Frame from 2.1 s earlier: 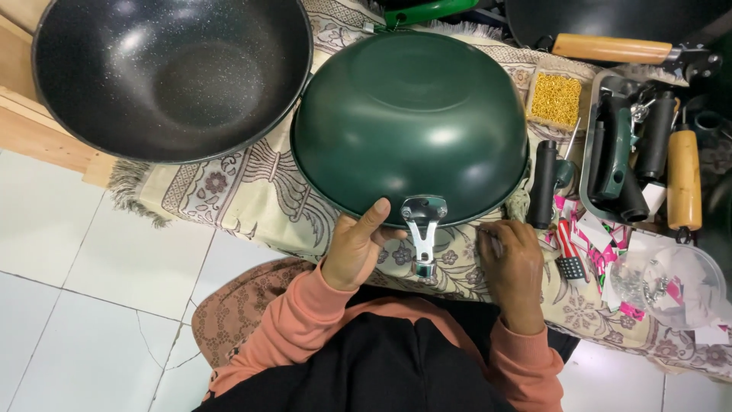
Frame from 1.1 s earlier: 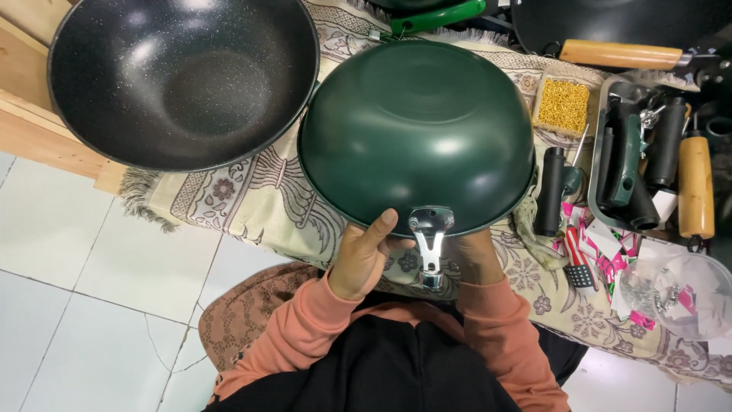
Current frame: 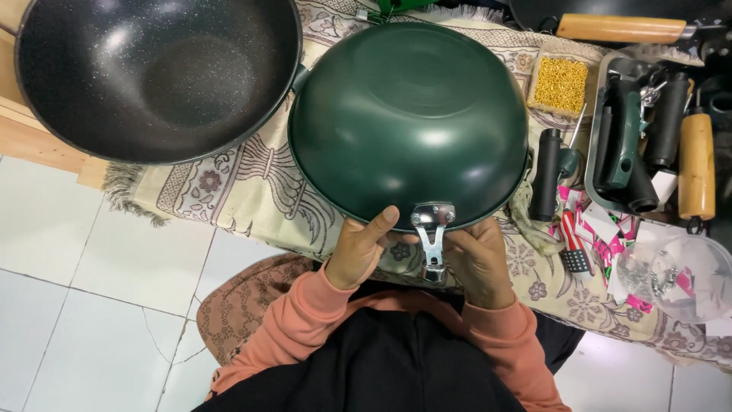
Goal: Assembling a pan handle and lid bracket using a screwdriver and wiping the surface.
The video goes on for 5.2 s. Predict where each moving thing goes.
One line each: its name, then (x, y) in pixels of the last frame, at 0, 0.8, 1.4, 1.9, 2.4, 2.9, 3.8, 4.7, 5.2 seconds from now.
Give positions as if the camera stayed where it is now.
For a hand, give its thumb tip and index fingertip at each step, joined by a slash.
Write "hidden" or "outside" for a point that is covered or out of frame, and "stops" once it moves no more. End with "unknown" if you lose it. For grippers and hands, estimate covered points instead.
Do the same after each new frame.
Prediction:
small silver nut: hidden hidden hidden (457, 211) (436, 208) (429, 208) stops
right hand: (442, 231)/(448, 201) (502, 207)/(502, 204) (481, 231)/(486, 232) (456, 214)/(464, 218) (438, 206)/(433, 207) (430, 206)/(429, 212) (435, 204)/(431, 202) (419, 208)/(428, 204) (429, 208)/(428, 202)

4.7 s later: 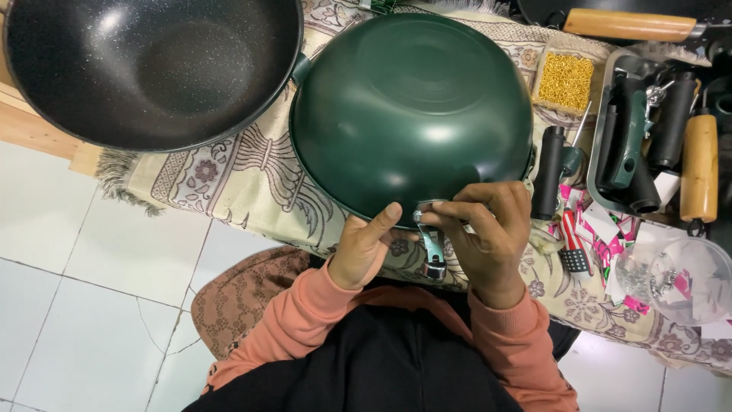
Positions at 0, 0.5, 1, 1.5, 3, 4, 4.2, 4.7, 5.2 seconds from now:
green wok with black interior and metal bracket: (411, 120) (411, 120) (412, 120) (409, 120) (409, 120) (411, 131) (413, 129) (482, 133) (461, 146)
small silver nut: (432, 207) (434, 207) (435, 208) (433, 209) (434, 208) (447, 227) (448, 247) hidden hidden
left hand: (396, 208)/(405, 184) (396, 206)/(405, 182) (399, 208)/(410, 185) (393, 204)/(401, 179) (393, 203)/(401, 177) (407, 222)/(418, 199) (413, 242)/(423, 225) (449, 298)/(464, 287) (457, 282)/(495, 266)
right hand: (426, 207)/(435, 203) (436, 206)/(435, 200) (436, 205)/(438, 204) (430, 221)/(437, 201) (444, 203)/(439, 206) (497, 208)/(521, 171) (510, 213)/(538, 170) (533, 227)/(539, 172) (508, 220)/(527, 174)

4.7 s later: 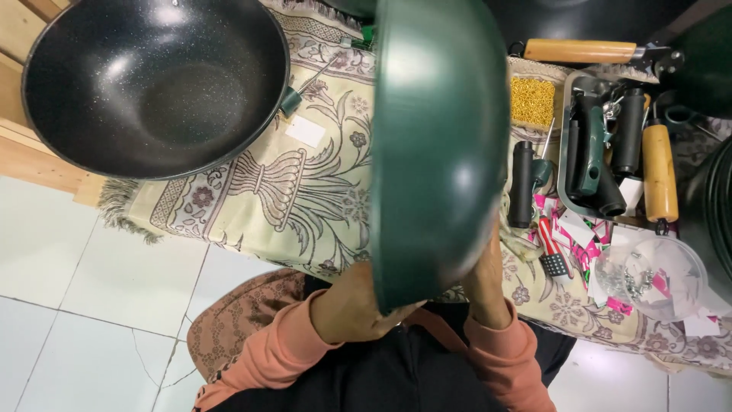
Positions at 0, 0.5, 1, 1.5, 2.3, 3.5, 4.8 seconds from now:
green wok with black interior and metal bracket: (439, 149) (424, 162) (412, 159) (406, 144) (393, 142) (395, 200) (427, 198)
screwdriver with American flag handle: (548, 241) (548, 241) (548, 241) (548, 241) (548, 241) (548, 241) (492, 187)
left hand: (422, 299)/(435, 288) (431, 285)/(464, 268) (442, 266)/(482, 242) (452, 299)/(470, 289) (405, 249)/(420, 283) (312, 244)/(263, 211) (308, 192)/(317, 196)
right hand: (497, 231)/(502, 183) (476, 227)/(492, 185) (482, 235)/(505, 198) (488, 244)/(496, 210) (462, 237)/(453, 231) (540, 259)/(564, 246) (519, 195)/(520, 175)

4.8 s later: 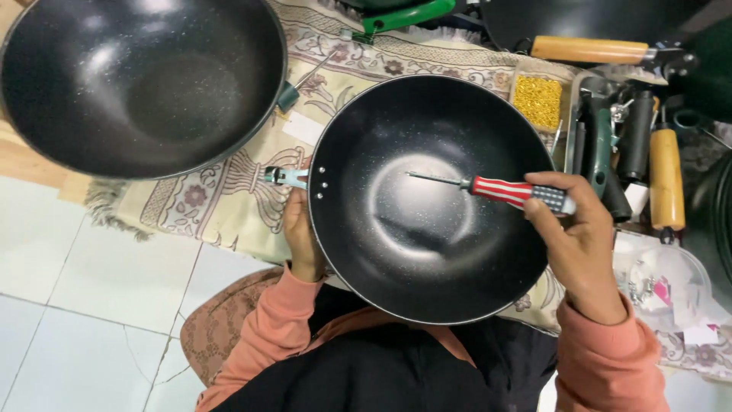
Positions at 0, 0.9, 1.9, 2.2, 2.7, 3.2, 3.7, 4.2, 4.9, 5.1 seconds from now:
screwdriver with American flag handle: (501, 190) (398, 165) (397, 165) (397, 174) (397, 176) (395, 170) (397, 173) (396, 178) stops
left hand: (310, 192)/(319, 197) (311, 170)/(314, 158) (324, 180)/(315, 160) (321, 181)/(314, 161) stops
right hand: (529, 199)/(531, 178) (427, 168)/(423, 149) (429, 176)/(434, 146) (433, 197)/(431, 158) (430, 202)/(441, 156) (427, 187)/(439, 150) (427, 194)/(440, 154) (423, 206)/(439, 168) (425, 206)/(424, 178) (420, 209)/(429, 170)

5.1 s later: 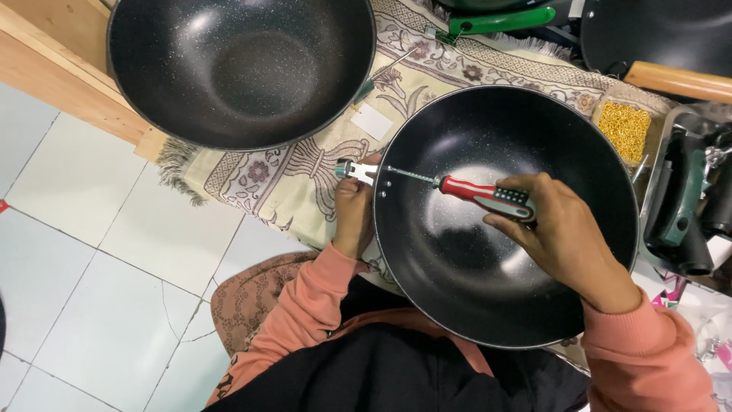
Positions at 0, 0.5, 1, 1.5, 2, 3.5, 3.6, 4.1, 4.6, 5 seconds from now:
left hand: (377, 178)/(377, 158) (372, 187)/(372, 190) (372, 191)/(370, 190) (373, 192)/(371, 188) (374, 195)/(370, 188) (375, 193)/(371, 185) (374, 195)/(371, 186) (376, 192)/(372, 182) (378, 190)/(373, 181) (375, 180)/(372, 185)
right hand: (489, 224)/(508, 185) (506, 215)/(512, 194) (500, 212)/(505, 192) (498, 216)/(505, 194) (503, 217)/(516, 189) (512, 207)/(514, 184) (508, 214)/(519, 177) (503, 218)/(518, 182) (505, 216)/(518, 189) (489, 217)/(502, 193)

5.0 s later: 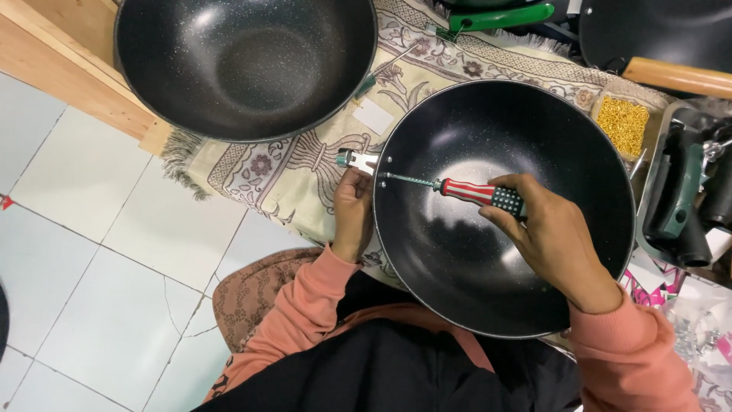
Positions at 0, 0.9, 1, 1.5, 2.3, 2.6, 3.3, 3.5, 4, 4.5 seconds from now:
left hand: (374, 174)/(372, 179) (370, 190)/(364, 176) stops
right hand: (486, 208)/(500, 185) (491, 216)/(493, 197) (490, 217)/(491, 198) (502, 231)/(513, 195) (511, 204)/(510, 186) (511, 219)/(516, 184) (507, 212)/(517, 179) (506, 203)/(512, 165) (506, 202)/(511, 168) (506, 200)/(510, 177)

